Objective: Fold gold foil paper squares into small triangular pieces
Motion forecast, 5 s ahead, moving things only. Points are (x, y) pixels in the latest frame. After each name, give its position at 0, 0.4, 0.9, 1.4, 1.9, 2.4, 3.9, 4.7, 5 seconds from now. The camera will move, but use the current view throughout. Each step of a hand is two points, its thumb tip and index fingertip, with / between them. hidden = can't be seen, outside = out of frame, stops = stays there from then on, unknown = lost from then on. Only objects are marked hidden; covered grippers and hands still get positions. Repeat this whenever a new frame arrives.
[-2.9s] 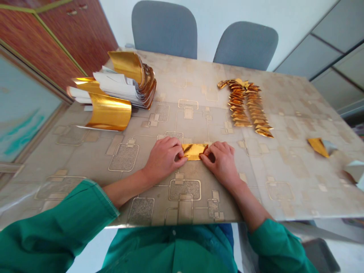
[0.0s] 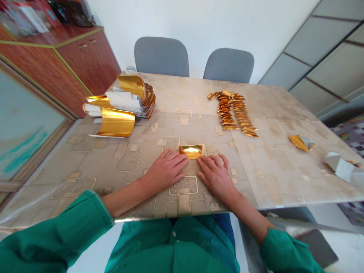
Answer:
gold foil paper square with white back: (191, 152) (191, 151) (190, 151) (189, 152) (188, 153) (189, 158) (190, 162) stops
left hand: (184, 172)/(188, 161) (183, 172)/(188, 160) (182, 174)/(188, 161) (182, 170)/(187, 161) (182, 165)/(186, 160) (183, 169)/(186, 169) (185, 175)/(188, 167) (185, 175)/(190, 170) (182, 177)/(187, 172)
right hand: (199, 171)/(198, 160) (198, 167)/(198, 160) (202, 162)/(201, 158) (195, 150)/(192, 147) (196, 149)/(197, 151) (194, 159)/(191, 159) (202, 170)/(191, 162) (218, 168)/(201, 162) (218, 165)/(206, 159)

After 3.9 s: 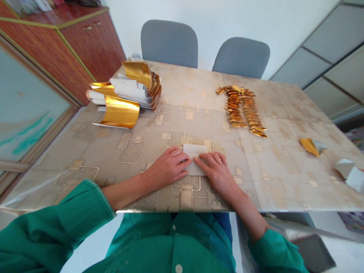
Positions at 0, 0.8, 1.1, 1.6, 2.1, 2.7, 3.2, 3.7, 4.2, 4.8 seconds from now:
left hand: (188, 171)/(192, 163) (188, 171)/(193, 167) (185, 172)/(190, 168) (190, 166)/(191, 162) (190, 149)/(189, 137) (191, 149)/(192, 140) (193, 151)/(197, 149) (191, 156)/(194, 155) (185, 162)/(193, 158) (189, 168)/(191, 162)
right hand: (206, 168)/(194, 159) (222, 167)/(205, 159) (223, 163)/(210, 156) (206, 160)/(197, 155) (200, 158)/(198, 157) (199, 156)/(200, 157) (199, 156)/(200, 158) (204, 156)/(201, 146) (207, 157)/(199, 147) (208, 155)/(200, 149)

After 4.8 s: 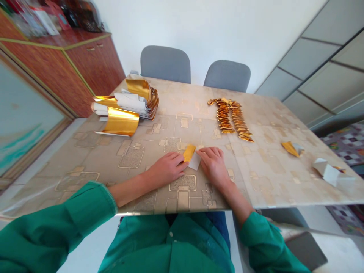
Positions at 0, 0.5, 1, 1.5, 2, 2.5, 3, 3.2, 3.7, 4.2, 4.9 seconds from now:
left hand: (185, 171)/(187, 165) (185, 164)/(188, 167) (187, 161)/(187, 163) (192, 163)/(190, 164) (192, 161)/(188, 161) (192, 161)/(188, 161) (193, 160)/(188, 160) (191, 160)/(187, 159) (188, 160)/(190, 159) (186, 168)/(192, 165) (185, 173)/(193, 168)
right hand: (202, 158)/(195, 153) (199, 164)/(189, 161) (192, 170)/(191, 162) (194, 169)/(194, 168) (196, 165)/(195, 168) (195, 164)/(196, 169) (195, 166)/(192, 167) (195, 166)/(192, 168) (194, 166)/(192, 167) (197, 168)/(193, 167) (201, 172)/(193, 168)

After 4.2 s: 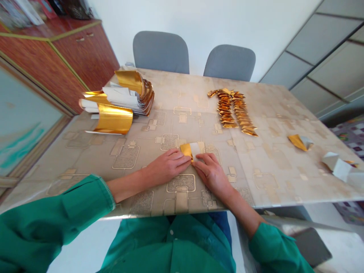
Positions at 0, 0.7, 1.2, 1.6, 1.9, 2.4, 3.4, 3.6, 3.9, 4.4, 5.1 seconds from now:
left hand: (185, 167)/(191, 164) (184, 172)/(192, 167) (190, 163)/(189, 164) (179, 166)/(188, 164) (179, 162)/(184, 161) (187, 160)/(187, 161) (185, 176)/(190, 163) (186, 180)/(190, 164) (188, 181)/(192, 163) stops
right hand: (196, 166)/(192, 166) (200, 171)/(191, 167) (197, 168)/(194, 166) (196, 170)/(194, 167) (196, 169)/(193, 167) (195, 167)/(194, 163) (196, 161)/(197, 164) (194, 159)/(196, 160) (194, 159)/(196, 159) (193, 159)/(196, 155) (193, 157)/(195, 152)

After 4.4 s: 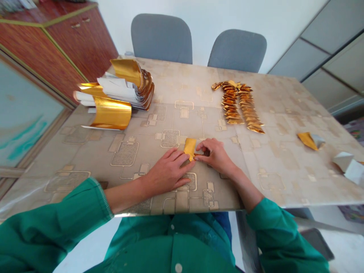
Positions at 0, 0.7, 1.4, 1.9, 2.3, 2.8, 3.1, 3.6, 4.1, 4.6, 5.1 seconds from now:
left hand: (190, 180)/(194, 163) (189, 180)/(194, 163) (184, 162)/(188, 160) (185, 159)/(187, 155) (185, 160)/(187, 154) (184, 159)/(184, 156) (188, 165)/(187, 160) (189, 166)/(188, 165) (180, 153)/(184, 150) (187, 158)/(187, 159) (190, 157)/(187, 158)
right hand: (195, 156)/(198, 152) (194, 155)/(197, 149) (203, 152)/(193, 149) (193, 161)/(189, 153) (193, 155)/(188, 146) (193, 156)/(191, 150) (195, 157)/(194, 153) (196, 167)/(194, 157) (196, 159)/(195, 154) (193, 166)/(196, 162) (195, 160)/(198, 162)

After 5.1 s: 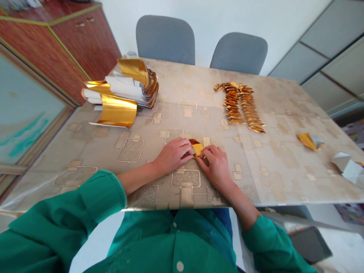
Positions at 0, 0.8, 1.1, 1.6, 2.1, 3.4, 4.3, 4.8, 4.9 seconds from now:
left hand: (194, 155)/(190, 156) (193, 154)/(190, 155) (193, 154)/(189, 153) (191, 154)/(191, 154) (187, 161)/(194, 159) (190, 155)/(190, 154) (187, 164)/(191, 162) stops

